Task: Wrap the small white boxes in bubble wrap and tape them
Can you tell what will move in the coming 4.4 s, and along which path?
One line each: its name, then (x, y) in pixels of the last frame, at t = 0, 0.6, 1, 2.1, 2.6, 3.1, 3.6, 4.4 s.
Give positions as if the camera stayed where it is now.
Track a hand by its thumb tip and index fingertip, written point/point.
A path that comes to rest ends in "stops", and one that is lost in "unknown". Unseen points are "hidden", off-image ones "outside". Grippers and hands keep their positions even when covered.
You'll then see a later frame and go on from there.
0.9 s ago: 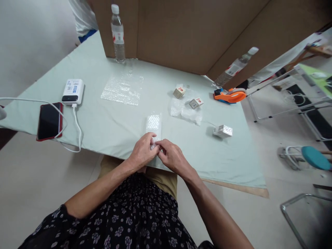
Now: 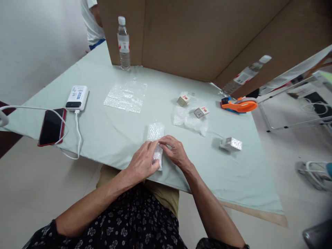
bubble wrap sheet: (156, 140) (156, 142) (157, 143) (151, 160) (154, 159) (158, 153) (157, 148) (155, 150)
small white box: hidden hidden hidden hidden (154, 159) (158, 157) (156, 151) (154, 155)
left hand: (155, 158)/(160, 143) (155, 159)/(160, 151) (155, 159)/(161, 152) (150, 158)/(154, 149) (149, 160)/(157, 148) (157, 148)/(148, 152) (157, 151)/(156, 146) (153, 152)/(159, 140)
right hand: (161, 143)/(155, 143) (160, 132)/(165, 126) (156, 131)/(160, 132) (156, 165)/(153, 167) (159, 160)/(157, 160) (158, 148)/(159, 137) (155, 152)/(160, 134) (160, 135)/(158, 135)

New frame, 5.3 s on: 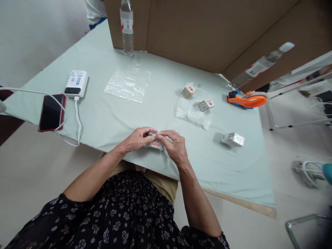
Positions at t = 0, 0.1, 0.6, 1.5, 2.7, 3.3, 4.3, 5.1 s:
bubble wrap sheet: (155, 142) (156, 142) (156, 140) (233, 158) (235, 154) stops
small white box: (155, 144) (156, 144) (156, 140) (234, 159) (239, 155) stops
bubble wrap sheet: (128, 85) (128, 85) (128, 85) (128, 85) (130, 84) (142, 115) (144, 124) (148, 117)
small white box: (188, 91) (188, 91) (188, 91) (188, 91) (188, 91) (188, 91) (147, 122) (148, 121)
left hand: (157, 138)/(158, 133) (157, 138)/(158, 134) (158, 136)/(158, 133) (202, 161)/(204, 149) (130, 100)/(133, 103) (144, 135)/(145, 139) (137, 147)/(140, 144) (139, 126)/(140, 129)
right hand: (159, 135)/(156, 137) (158, 136)/(155, 136) (172, 144)/(174, 134) (228, 161)/(238, 154) (188, 116)/(185, 115) (216, 104)/(214, 103) (150, 125)/(146, 117) (153, 124)/(151, 116)

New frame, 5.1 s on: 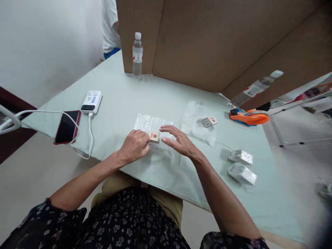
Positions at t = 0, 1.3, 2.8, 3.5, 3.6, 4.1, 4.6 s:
bubble wrap sheet: (154, 133) (154, 138) (156, 135) (161, 135) (160, 136) (159, 140) (156, 139)
small white box: (154, 137) (151, 145) hidden hidden hidden hidden hidden
left hand: (145, 142)/(146, 144) (149, 140)/(150, 143) (142, 141)/(139, 139) (150, 142)/(152, 143) (150, 143)/(153, 143) (151, 145)/(151, 147) (152, 146)/(151, 148)
right hand: (159, 140)/(157, 133) (163, 145)/(161, 140) (154, 148)/(148, 144) (159, 150)/(153, 150) (160, 151)/(154, 150) (167, 149)/(171, 147) (162, 145)/(165, 150)

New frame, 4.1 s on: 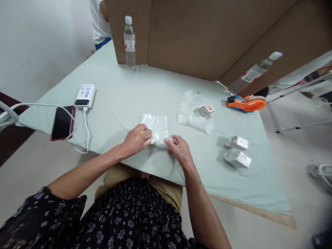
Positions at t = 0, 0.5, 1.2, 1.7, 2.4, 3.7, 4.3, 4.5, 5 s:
bubble wrap sheet: (156, 129) (152, 128) (146, 125) (146, 127) (150, 127) (148, 135) (149, 137) (151, 142) (151, 141)
left hand: (148, 136)/(149, 138) (150, 137)/(149, 139) (147, 138)/(152, 132) (150, 137)/(151, 131) (151, 137)/(156, 134) (147, 136)/(151, 130) (149, 142)/(153, 130) (151, 143)/(153, 132) (151, 142)/(151, 130)
right hand: (165, 138)/(169, 137) (159, 135)/(163, 139) (151, 140)/(150, 138) (157, 135)/(152, 133) (158, 123)/(157, 121) (151, 139)/(149, 136) (153, 137)/(152, 130) (155, 139)/(154, 134) (157, 131)/(153, 132)

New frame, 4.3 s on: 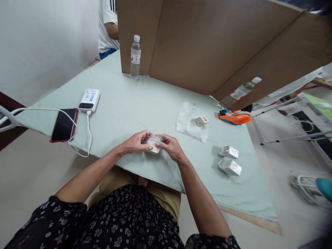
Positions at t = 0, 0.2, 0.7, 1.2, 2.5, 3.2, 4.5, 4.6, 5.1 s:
bubble wrap sheet: (153, 143) (154, 148) (153, 147) (154, 149) (160, 156) (214, 160) (211, 157) stops
small white box: hidden hidden hidden hidden (160, 158) (215, 161) (214, 158) stops
bubble wrap sheet: (192, 122) (192, 122) (192, 122) (192, 122) (192, 122) (192, 122) (167, 148) (162, 150) (160, 153)
small white box: (201, 121) (201, 121) (201, 121) (201, 121) (201, 121) (201, 121) (171, 147) (166, 152) (161, 154)
left hand: (151, 148)/(154, 137) (153, 149)/(155, 138) (153, 148)/(152, 136) (153, 149)/(154, 133) (159, 153)/(158, 139) (214, 155)/(207, 145) (152, 159)/(152, 161) (148, 164)/(149, 166) (147, 168)/(150, 169)
right hand: (155, 143)/(154, 137) (157, 145)/(156, 141) (159, 138)/(155, 139) (159, 141)/(156, 142) (187, 157)/(184, 154) (235, 207)/(231, 200) (174, 152)/(173, 143) (169, 158)/(167, 147) (163, 158)/(161, 149)

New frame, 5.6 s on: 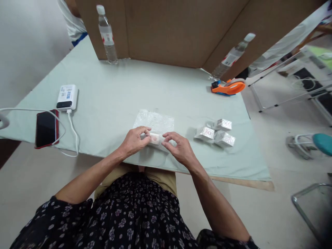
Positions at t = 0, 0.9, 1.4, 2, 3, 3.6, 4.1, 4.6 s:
bubble wrap sheet: (155, 129) (147, 134) (145, 134) (146, 137) (148, 134) (146, 131) (146, 130) (152, 130)
small white box: (155, 139) (148, 145) (148, 144) (146, 144) (148, 142) (136, 142) hidden hidden
left hand: (150, 137)/(150, 138) (140, 141)/(140, 143) (135, 153)/(136, 153) (138, 146)/(137, 148) (142, 139)/(141, 140) (126, 138)/(123, 135) (133, 138)/(127, 142) (141, 140)/(144, 140)
right hand: (163, 144)/(165, 144) (160, 137)/(157, 141) (152, 150)/(148, 138) (158, 146)/(155, 138) (163, 146)/(162, 141) (147, 148)/(141, 144) (145, 147)/(141, 143) (147, 150)/(145, 150)

